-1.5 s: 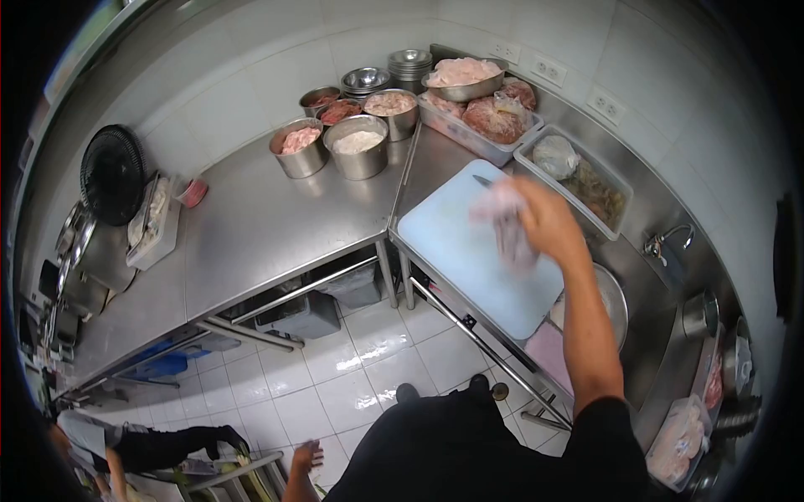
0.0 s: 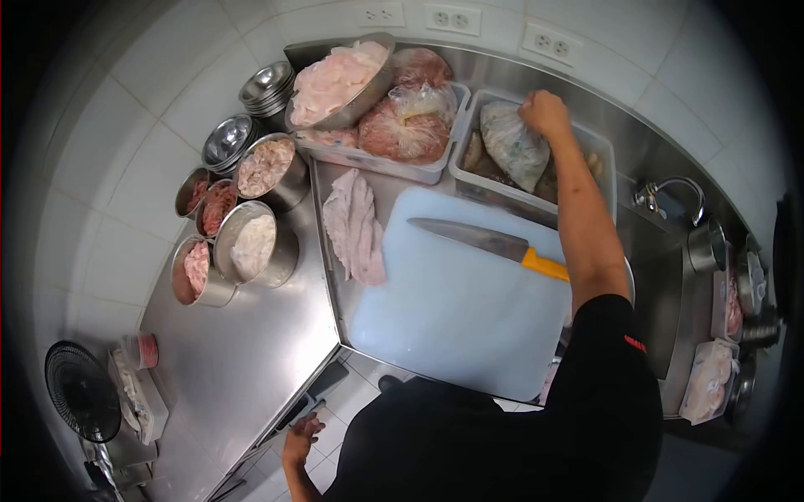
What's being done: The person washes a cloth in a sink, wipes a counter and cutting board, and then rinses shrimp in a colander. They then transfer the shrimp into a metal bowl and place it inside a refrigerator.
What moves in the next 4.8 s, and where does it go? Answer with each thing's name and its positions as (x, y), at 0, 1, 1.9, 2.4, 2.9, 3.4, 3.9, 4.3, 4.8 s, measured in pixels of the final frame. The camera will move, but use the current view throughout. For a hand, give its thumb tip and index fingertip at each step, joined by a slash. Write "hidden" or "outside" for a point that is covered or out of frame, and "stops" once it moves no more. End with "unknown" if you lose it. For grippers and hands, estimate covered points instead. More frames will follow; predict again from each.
clear plastic shrimp bag: (514, 143) (628, 293) (625, 287) (608, 291) (593, 287) (595, 298) stops
left hand: (317, 421)/(315, 416) (387, 477)/(379, 467) (661, 293)/(644, 277) (655, 299)/(640, 278) (645, 293)/(633, 274) (627, 316)/(619, 293) (617, 385)/(613, 364) (619, 367)/(609, 355) (660, 339)/(653, 332)
right hand: (526, 108)/(528, 103) (648, 280)/(648, 276) (674, 298)/(671, 284) (655, 301)/(651, 281) (646, 300)/(648, 276) (661, 305)/(658, 294) (756, 361)/(763, 358) unknown

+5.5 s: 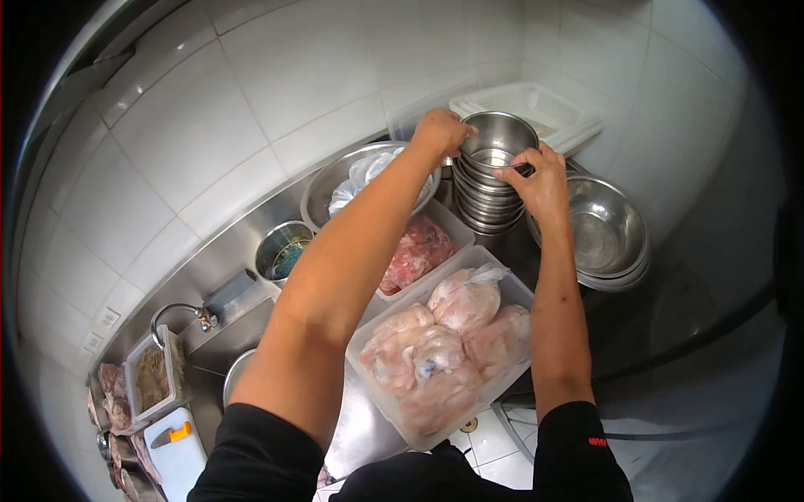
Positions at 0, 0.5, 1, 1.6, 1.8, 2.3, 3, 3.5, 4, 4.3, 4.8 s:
small steel pot: (496, 141) (500, 136) (500, 151) (507, 140) (482, 275) (466, 333) (467, 328) (470, 318) (442, 279) (367, 281) (235, 344)
nested small steel pots: (491, 173) (497, 173) (499, 189) (497, 216) (496, 232) (471, 297) (474, 298) (481, 295) (501, 312) (450, 308) (442, 312)
left hand: (476, 131)/(463, 127) (463, 133)/(461, 132) (465, 137)/(462, 132) (456, 123)/(451, 111) (434, 279)/(426, 265) (431, 333)/(424, 347) (436, 328)/(437, 340) (438, 320)/(442, 334) (423, 326)/(417, 303) (332, 317)/(329, 292) (205, 378)/(197, 350)
right hand: (499, 174)/(519, 163) (512, 173)/(526, 155) (541, 153)/(545, 154) (571, 156)/(575, 144) (542, 292)/(552, 283) (502, 331)/(513, 349) (507, 325)/(505, 343) (518, 321)/(508, 333) (517, 327)/(500, 328) (479, 304)/(490, 273) (456, 302)/(486, 268)

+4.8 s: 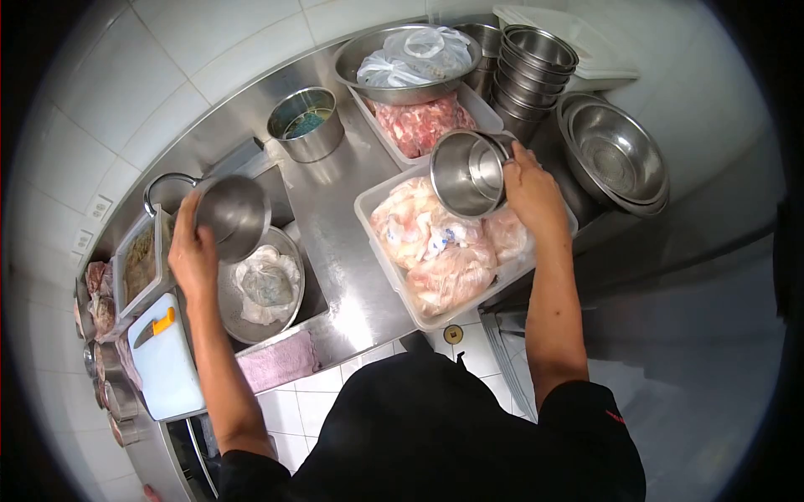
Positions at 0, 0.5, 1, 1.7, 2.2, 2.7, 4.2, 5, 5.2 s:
clear plastic shrimp bag: (266, 284) (266, 284) (266, 284) (266, 284) (266, 284) (271, 284) (201, 311) (192, 305) (187, 301)
small steel pot: (231, 218) (168, 290) (188, 310) (141, 371) stops
nested small steel pots: (474, 172) (467, 175) (570, 21) hidden hidden hidden hidden hidden hidden
left hand: (197, 231)/(193, 196) (153, 308)/(139, 275) (165, 344)/(144, 320) (157, 421)/(155, 414) (351, 501)/(356, 499) (313, 480)/(317, 481) (215, 297)/(212, 295) (191, 297)/(190, 298) (184, 287)/(185, 287)
right hand: (492, 160)/(521, 142) (495, 168)/(510, 145) (598, 27)/(595, 33) (214, 251)/(215, 222) (278, 259)/(274, 244) (272, 263)/(269, 255) (176, 268)/(182, 266) (190, 275)/(191, 272) (190, 275)/(192, 272)

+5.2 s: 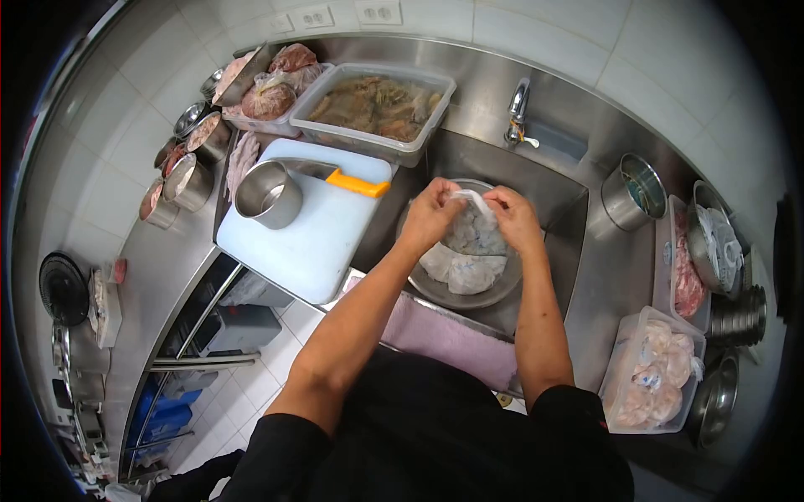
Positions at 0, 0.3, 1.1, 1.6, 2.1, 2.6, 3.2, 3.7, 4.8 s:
clear plastic shrimp bag: (474, 227) (467, 230) (459, 228) (445, 240) (445, 200) (460, 168) (457, 196) (470, 192) (391, 167)
left hand: (464, 201)/(458, 199) (448, 193)/(446, 186) (467, 197)/(469, 187) (458, 181)/(460, 177) (399, 198)/(413, 186) (415, 180)/(432, 165) (435, 202)/(426, 171) (447, 212)/(419, 177) (279, 156)/(324, 138)
right hand: (485, 201)/(486, 199) (488, 203)/(489, 201) (467, 202)/(471, 195) (451, 199)/(457, 177) (440, 161)/(440, 173) (466, 211)/(483, 174) (447, 224)/(466, 194) (445, 210)/(457, 185) (379, 154)/(395, 118)

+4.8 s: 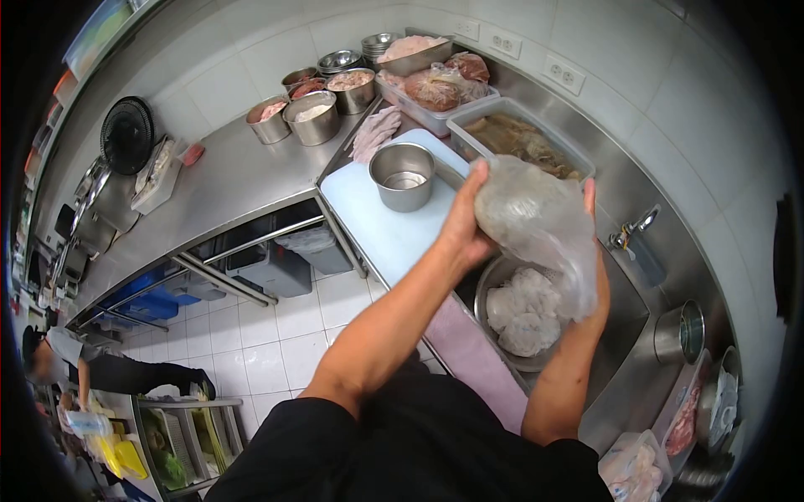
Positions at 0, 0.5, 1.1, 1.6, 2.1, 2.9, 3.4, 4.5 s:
clear plastic shrimp bag: (534, 220) (480, 172) (527, 298) (537, 293) (537, 293) (532, 290) (549, 282) (536, 311)
steel mixing bowl: outside outside outside outside hidden hidden (629, 367) (559, 312)
left hand: (480, 161)/(515, 169) (440, 127)/(490, 149) (504, 329)/(504, 310) (498, 336)/(499, 327) (502, 327)/(499, 317) (553, 277)/(526, 250) (567, 273)/(560, 269) (592, 265)/(582, 243)
right hand: (566, 216)/(575, 190) (527, 182)/(540, 145) (556, 301)/(557, 292) (661, 427)/(669, 420) outside unknown

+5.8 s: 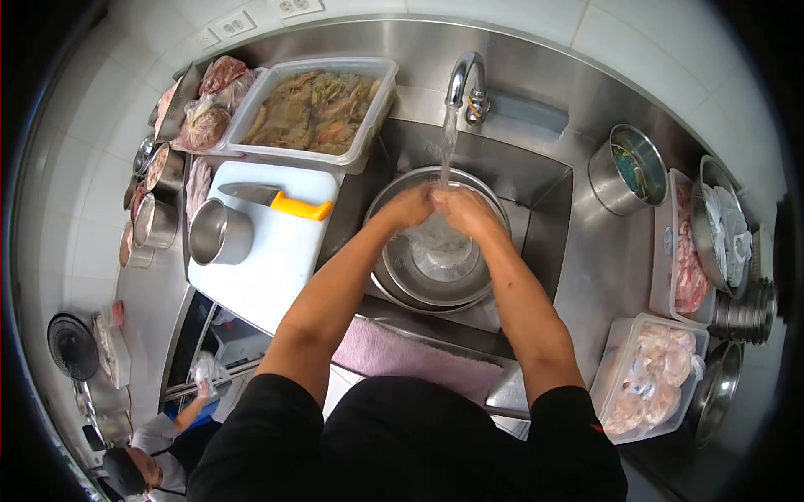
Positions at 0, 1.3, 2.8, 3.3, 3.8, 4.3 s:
clear plastic shrimp bag: (440, 233) (450, 218) (419, 207) (238, 310) hidden hidden
clump of peeled shrimp: hidden (430, 265) (435, 245) stops
left hand: (435, 206)/(435, 186) (418, 198)/(408, 198) (346, 219)/(345, 210) (221, 335)/(223, 310) (190, 345)/(190, 340) (251, 326)/(265, 313)
right hand: (443, 206)/(442, 204) (516, 181)/(515, 175) (452, 219)/(456, 200) (249, 326)/(237, 299) (420, 268)/(438, 251) (493, 236)/(511, 227)

